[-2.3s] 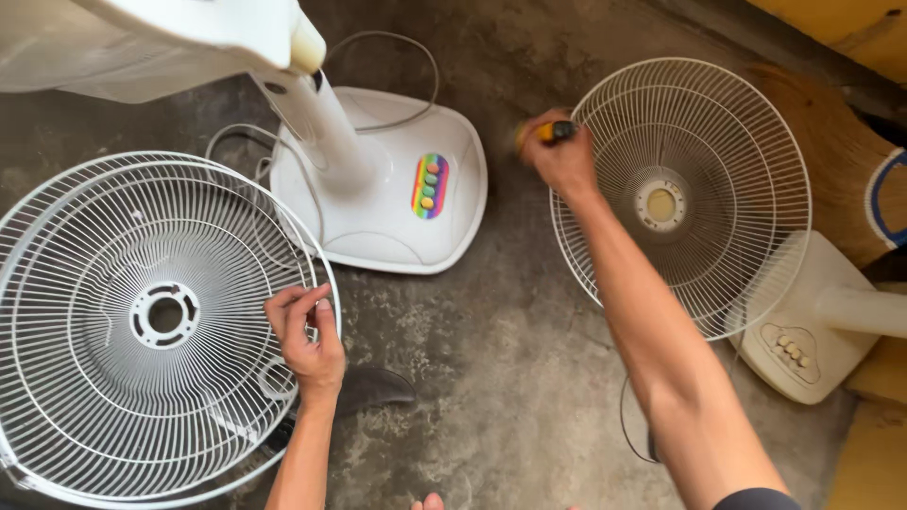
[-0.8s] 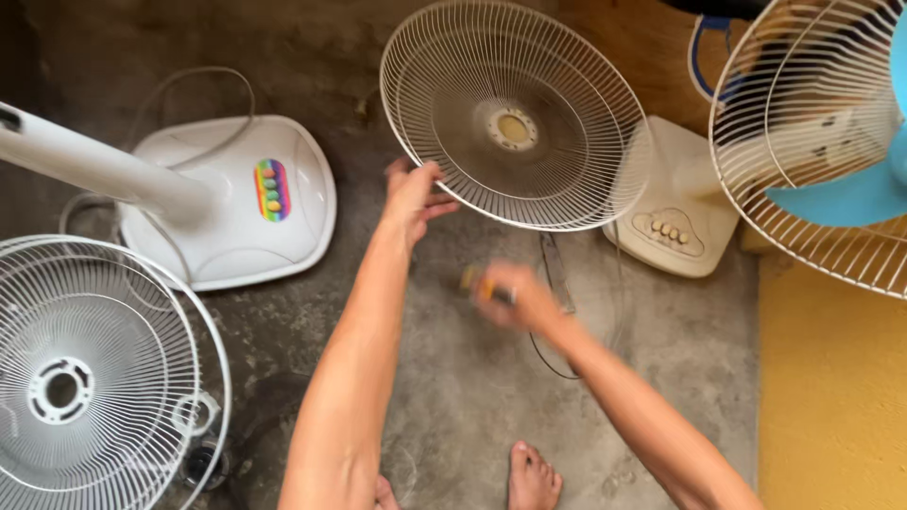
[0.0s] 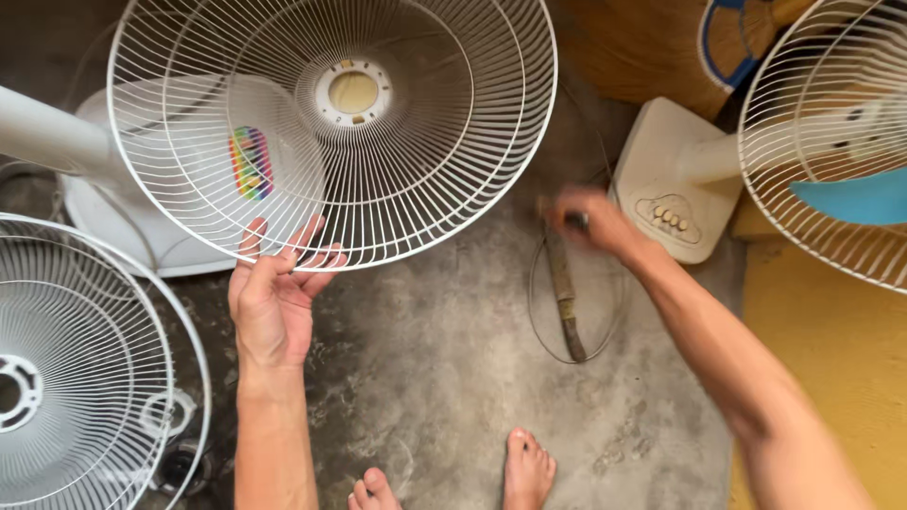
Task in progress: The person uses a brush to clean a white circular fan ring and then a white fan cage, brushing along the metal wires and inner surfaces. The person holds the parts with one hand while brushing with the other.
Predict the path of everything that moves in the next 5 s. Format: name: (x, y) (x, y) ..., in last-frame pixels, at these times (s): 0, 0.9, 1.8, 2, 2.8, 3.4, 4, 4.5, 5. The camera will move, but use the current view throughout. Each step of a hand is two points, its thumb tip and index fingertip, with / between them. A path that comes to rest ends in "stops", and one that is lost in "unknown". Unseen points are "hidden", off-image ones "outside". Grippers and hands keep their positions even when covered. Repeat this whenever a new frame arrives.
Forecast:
white wire fan cage with cream center cap: (353, 93) (357, 61) (375, 92) (376, 80) (397, 93) (398, 89) (400, 91) (402, 99) (396, 92)
paintbrush with yellow and black handle: (564, 217) hidden (557, 319) (599, 164) (622, 218) (645, 211) (612, 319) (560, 410) (467, 401)
left hand: (286, 260)/(265, 209) (257, 255)/(273, 208) (284, 256)/(293, 215) (284, 260)/(288, 214) (292, 269)/(301, 219) (289, 272)/(304, 216) (299, 268)/(298, 216) (309, 267)/(313, 218) (301, 269)/(304, 216)
right hand: (561, 236)/(549, 224) (444, 201)/(448, 184) (565, 338)/(547, 327) (591, 178)/(589, 169) (625, 219)/(607, 215) (629, 225)/(627, 225) (609, 326)/(602, 319) (568, 413)/(559, 405) (502, 422)/(492, 413)

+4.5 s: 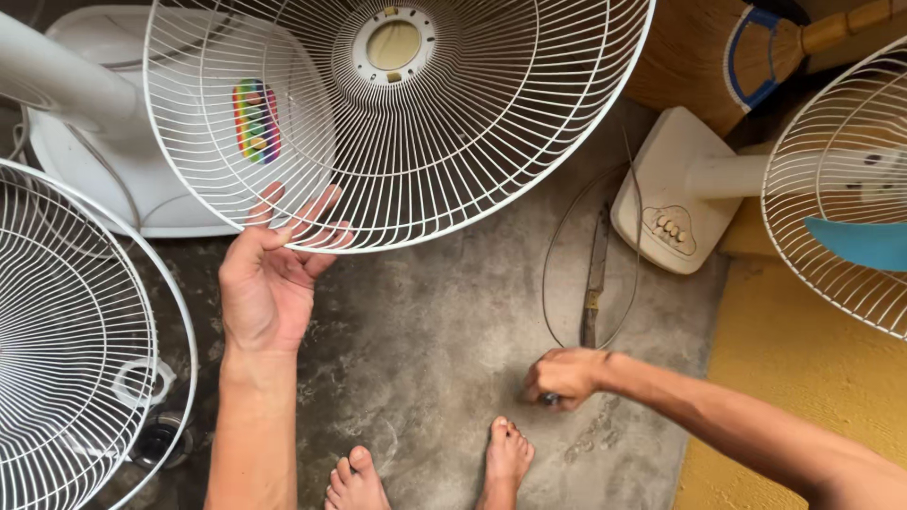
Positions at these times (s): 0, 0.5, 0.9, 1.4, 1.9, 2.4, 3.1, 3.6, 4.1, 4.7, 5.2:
white wire fan cage with cream center cap: (393, 45) (384, 37) (351, 21) (360, 15) (360, 28) (357, 13) outside outside outside outside outside
paintbrush with yellow and black handle: (541, 395) (446, 382) (543, 283) (517, 271) (489, 257) (543, 230) (655, 70) (471, 160) (424, 173) outside outside
left hand: (277, 231)/(285, 177) (267, 233)/(275, 174) (246, 226)/(249, 160) (248, 235)/(256, 168) (258, 223)/(263, 163) (249, 221)/(252, 164) (269, 198)/(278, 148) (245, 152)/(259, 95) (199, 126)/(208, 56) (250, 93)/(205, 27) outside
right hand: (549, 399)/(540, 390) (481, 405)/(472, 395) (549, 288)/(536, 280) (459, 211)/(457, 200) (457, 325)/(454, 320) (542, 228)/(540, 218) (583, 103)/(598, 58) (472, 162)/(464, 145) (487, 81)/(487, 68) outside outside

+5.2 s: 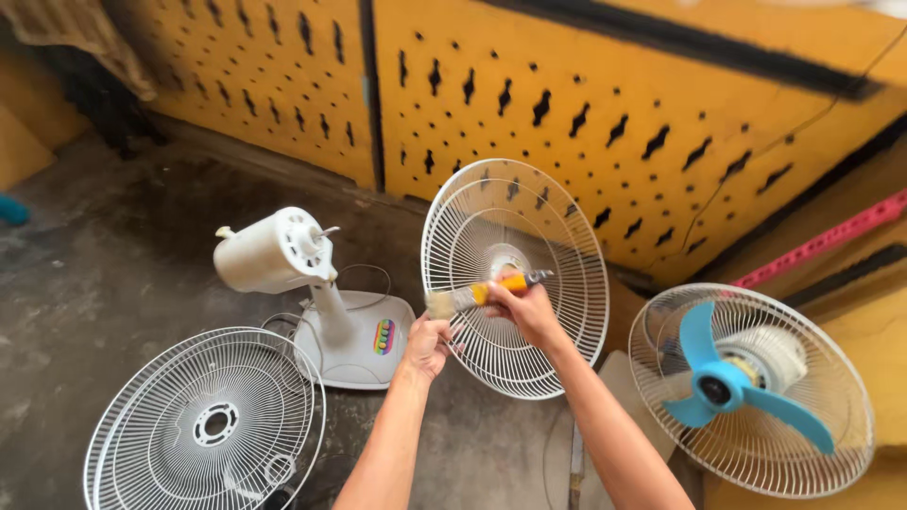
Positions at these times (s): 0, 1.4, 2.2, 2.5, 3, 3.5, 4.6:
white wire fan cage with cream center cap: (507, 266) (527, 274) (532, 272) (523, 265) (509, 271) (485, 260) (517, 275)
paintbrush with yellow and black handle: (485, 290) (554, 295) (561, 304) (540, 317) (540, 319) (501, 329) (533, 337)
left hand: (448, 330)/(449, 305) (468, 331)/(459, 299) (459, 341)/(454, 307) (457, 344)/(454, 308) (454, 356)/(449, 323) (404, 328)/(420, 312) (405, 323)/(421, 307)
right hand: (497, 287)/(496, 283) (539, 289)/(543, 283) (536, 300)/(541, 292) (524, 312)/(527, 311) (522, 326)/(525, 327) (509, 329)/(509, 326) (508, 339)/(509, 331)

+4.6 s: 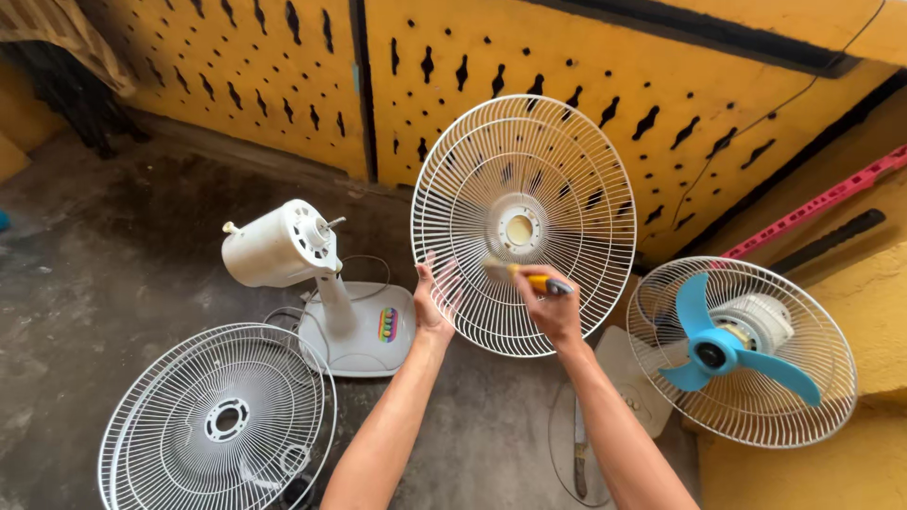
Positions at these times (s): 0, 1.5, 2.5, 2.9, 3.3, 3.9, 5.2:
white wire fan cage with cream center cap: (519, 229) (519, 264) (536, 255) (531, 260) (531, 260) (536, 255) (531, 271)
paintbrush with yellow and black handle: (530, 279) (513, 283) (511, 305) (522, 293) (566, 270) (572, 272) (550, 283)
left hand: (416, 266)/(430, 256) (453, 284)/(471, 277) (437, 269)/(456, 256) (444, 270)/(457, 258) (450, 271)/(458, 258) (456, 271)/(463, 256) (451, 274)/(460, 265)
right hand: (508, 281)/(509, 273) (508, 286)/(511, 280) (511, 296)/(520, 288) (519, 291)/(519, 279) (542, 270)/(545, 267) (548, 269)/(548, 266) (527, 291)/(527, 289)

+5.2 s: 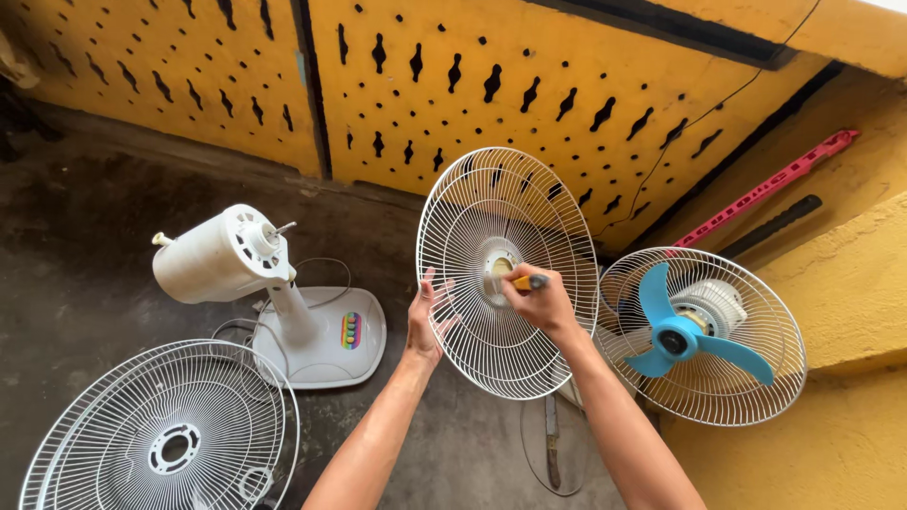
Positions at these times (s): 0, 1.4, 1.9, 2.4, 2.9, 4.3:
paintbrush with yellow and black handle: (522, 282) (496, 314) (491, 324) (495, 332) (504, 310) (508, 308)
left hand: (420, 280)/(428, 268) (389, 287)/(412, 271) (389, 283)/(409, 268) (386, 282)/(410, 269) stops
right hand: (499, 291)/(499, 289) (480, 322)/(481, 316) (477, 333)/(478, 329) (480, 335)/(481, 329) (489, 319)/(488, 312) (492, 320)/(491, 313)

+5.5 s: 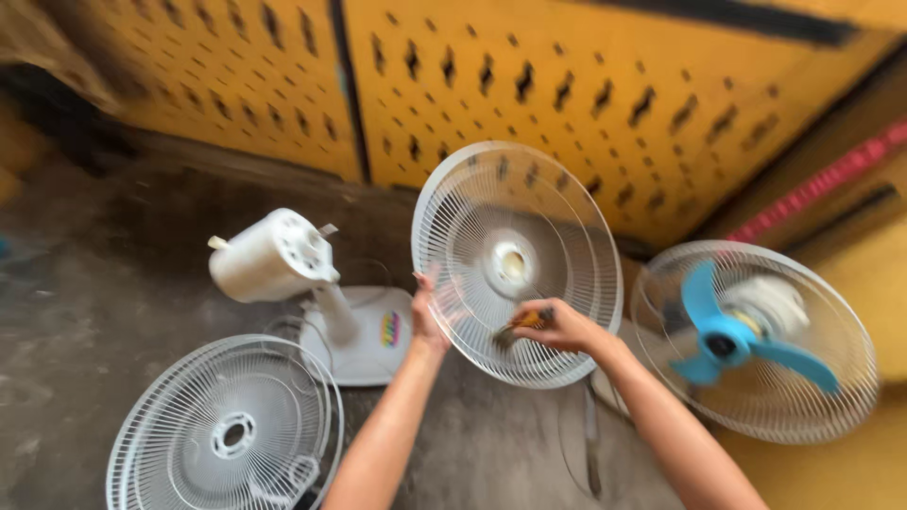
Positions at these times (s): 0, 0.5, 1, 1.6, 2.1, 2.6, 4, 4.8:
white wire fan cage with cream center cap: (513, 264) (504, 243) (519, 264) (522, 265) (526, 268) (527, 255) (523, 258) (534, 267)
paintbrush with yellow and black handle: (526, 323) (544, 284) (523, 309) (529, 339) (527, 344) (542, 289) (525, 305) (561, 286)
left hand: (418, 276)/(438, 265) (410, 265)/(427, 252) (426, 269)/(447, 257) (424, 270)/(445, 260) (427, 272)/(450, 262) (433, 267)/(454, 256) (413, 269)/(439, 257) (421, 273)/(450, 260)
right hand: (521, 333)/(519, 321) (523, 296)/(519, 281) (510, 313)/(512, 301) (515, 356)/(515, 346) (511, 358)/(509, 347) (527, 288)/(527, 277) (515, 314)/(511, 306) (546, 299)/(545, 284)

